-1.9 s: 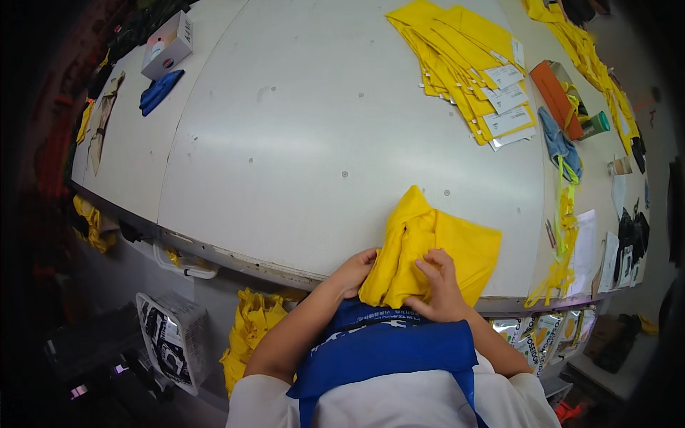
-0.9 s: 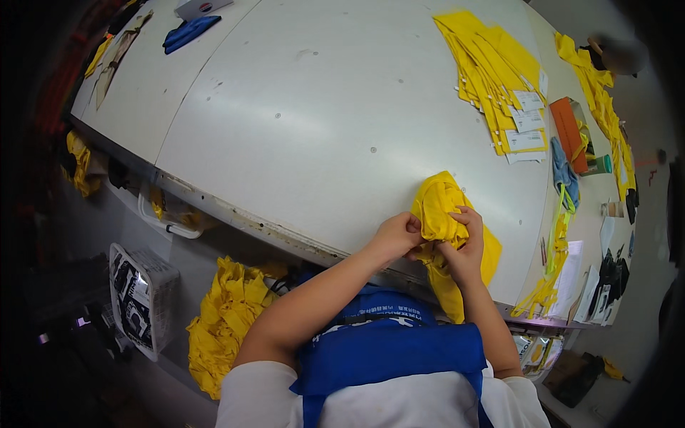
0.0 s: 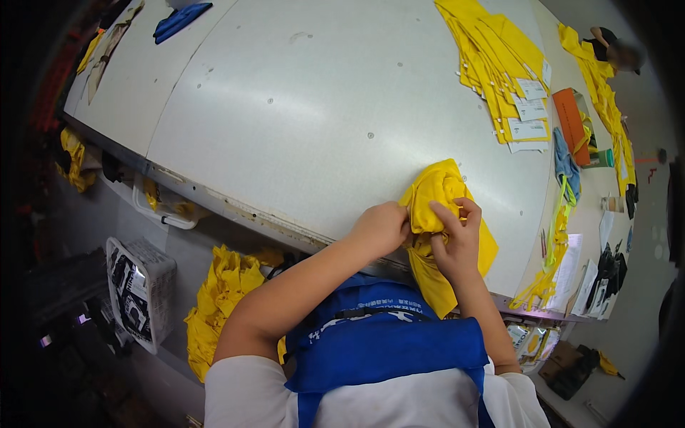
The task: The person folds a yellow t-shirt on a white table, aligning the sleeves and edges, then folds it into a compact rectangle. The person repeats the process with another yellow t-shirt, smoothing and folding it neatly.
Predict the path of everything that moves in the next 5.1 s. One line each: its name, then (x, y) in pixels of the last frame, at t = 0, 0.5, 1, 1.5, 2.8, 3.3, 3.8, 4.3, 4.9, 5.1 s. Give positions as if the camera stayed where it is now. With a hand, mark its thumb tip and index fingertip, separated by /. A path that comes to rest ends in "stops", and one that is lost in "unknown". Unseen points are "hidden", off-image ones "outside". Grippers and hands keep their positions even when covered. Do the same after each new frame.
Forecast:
yellow zip pouch with printed label: (471, 242) (466, 232) (458, 224) (438, 226) (450, 249) (442, 256) (450, 228) (451, 232) (449, 215) (432, 237)
folded yellow raincoat: (437, 201) (433, 204) (417, 209) (404, 223) (413, 249) (415, 235) (416, 221) (421, 215) (415, 211) hidden
left hand: (406, 226)/(401, 222) (397, 227)/(390, 214) (384, 240)/(378, 219) (373, 248)/(364, 226) (397, 225)/(395, 201) (431, 233)/(429, 230) (381, 245)/(379, 231) (403, 238)/(401, 216) (395, 227)/(388, 203) (397, 216)/(392, 207)
right hand: (439, 233)/(436, 207) (414, 240)/(408, 227) (403, 246)/(396, 226) (385, 258)/(382, 231) (422, 212)/(436, 187) (428, 212)/(445, 187) (394, 259)/(399, 246) (393, 246)/(397, 234) (408, 256)/(412, 225) (413, 247)/(428, 216)

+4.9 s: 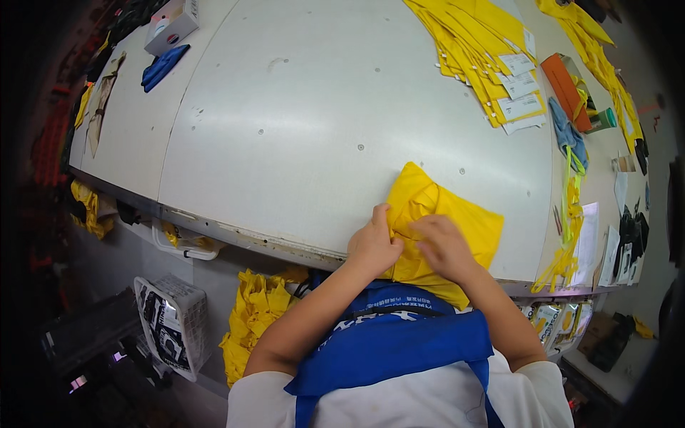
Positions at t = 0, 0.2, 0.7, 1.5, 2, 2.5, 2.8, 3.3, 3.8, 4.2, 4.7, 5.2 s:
yellow zip pouch with printed label: (449, 212) (433, 238) (433, 237) (439, 240) (462, 218) (457, 216) (426, 235) (435, 244) (429, 240) (429, 237) (428, 240) (424, 236)
left hand: (398, 232)/(387, 211) (398, 221)/(392, 213) (426, 230)/(420, 223) (419, 232)/(416, 219) (443, 173)/(440, 157) (423, 214)/(415, 181) (391, 237)/(388, 208) (404, 247)/(386, 205) (402, 239)/(386, 200) (398, 245)/(390, 205) (389, 245)/(392, 198) (376, 242)/(380, 198)
right hand: (414, 259)/(413, 229) (419, 248)/(429, 216) (431, 241)/(443, 207) (399, 286)/(400, 282) (465, 265)/(482, 233) (456, 264)/(468, 227) (412, 248)/(420, 216) (401, 246)/(413, 210) (392, 281)/(397, 271) (388, 264)/(398, 250) (377, 287)/(379, 279) (386, 264)/(391, 260)

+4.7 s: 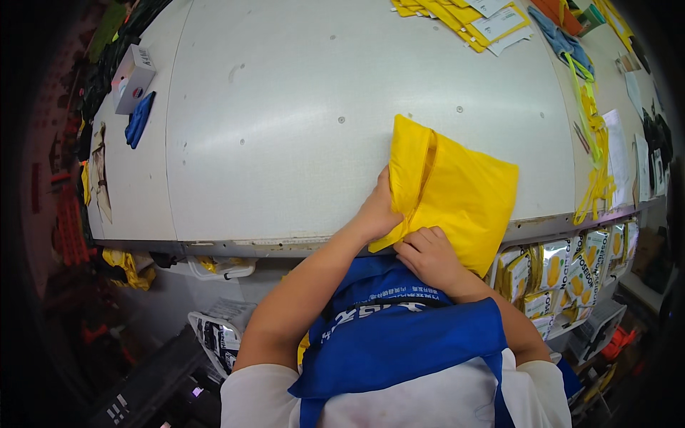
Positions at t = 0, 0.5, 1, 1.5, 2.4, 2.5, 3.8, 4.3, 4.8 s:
yellow zip pouch with printed label: (449, 195) (443, 192) (445, 187) (437, 199) (434, 197) (434, 197) (515, 342) (519, 281) hidden
left hand: (404, 212)/(393, 162) (389, 214)/(378, 167) (396, 238)/(391, 236) (420, 213)/(408, 178) (426, 205)/(408, 159) (426, 205)/(408, 160) (488, 342)/(512, 316) (426, 295)/(428, 273) (378, 320)/(354, 312)
right hand: (403, 262)/(402, 253) (402, 236)/(406, 230) (402, 233)/(405, 227) (420, 155)/(426, 149) (420, 163)/(422, 147) (419, 159)/(421, 147) (514, 378)/(522, 371) (478, 341)/(486, 335) (491, 309)/(488, 300)

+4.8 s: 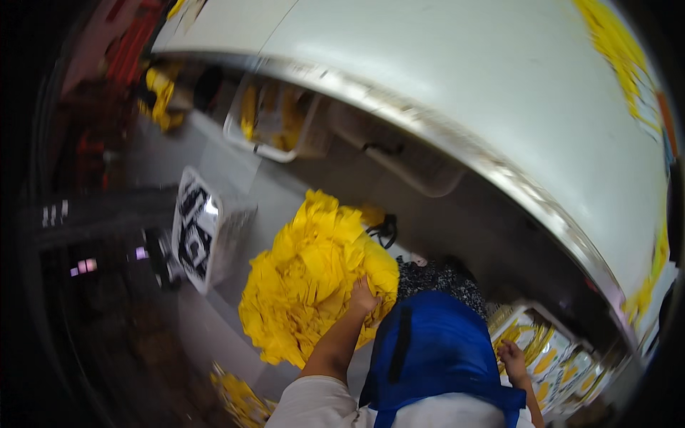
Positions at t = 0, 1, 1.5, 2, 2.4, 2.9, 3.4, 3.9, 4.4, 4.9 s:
yellow hooded raincoat: (364, 267) (330, 284) (169, 76) hidden outside outside outside outside outside outside
left hand: (382, 298)/(362, 274) (317, 326)/(280, 310) (123, 194)/(127, 183) unknown
right hand: (501, 353)/(501, 342) (379, 334)/(353, 285) unknown

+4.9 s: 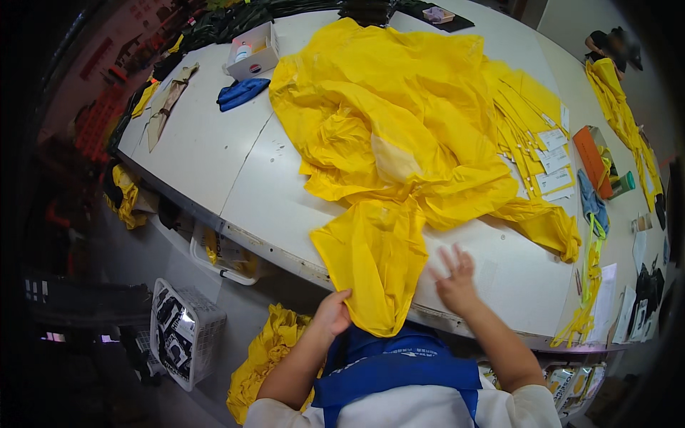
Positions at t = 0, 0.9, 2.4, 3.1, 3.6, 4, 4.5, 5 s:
yellow hooded raincoat: (391, 134) (378, 144) (393, 141) (382, 150) (390, 143) (391, 140) (386, 144) (382, 142)
left hand: (347, 288)/(359, 281) (311, 302)/(319, 287) (382, 321)/(387, 312) (321, 274)/(308, 265) (400, 296)/(405, 278) (402, 296)/(405, 261) (390, 289)/(395, 267) (390, 292)/(392, 258)
right hand: (442, 279)/(432, 261) (433, 282)/(425, 274) (458, 267)/(465, 269) (374, 319)/(380, 293) (401, 314)/(407, 295) (454, 286)/(457, 270) (392, 284)/(396, 268) (405, 244)/(407, 237)

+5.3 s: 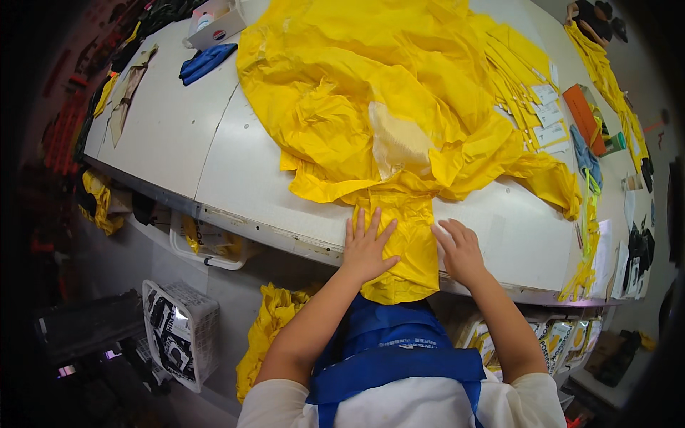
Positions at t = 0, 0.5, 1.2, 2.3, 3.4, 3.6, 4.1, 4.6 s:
yellow hooded raincoat: (375, 92) (380, 95) (376, 93) (373, 96) (390, 78) (374, 72) (374, 96) (385, 101)
left hand: (397, 258)/(394, 220) (359, 226)/(363, 205) (391, 268)/(398, 241) (397, 232)/(394, 224) (395, 213)/(389, 205) (384, 213)/(381, 204) (370, 227)/(369, 224) (431, 239)/(436, 225)
right hand: (445, 248)/(434, 227) (424, 231)/(431, 228) (475, 193)/(486, 182) (423, 215)/(433, 211) (425, 214)/(432, 209) (428, 216)/(433, 202) (433, 232)/(435, 229) (457, 238)/(455, 218)

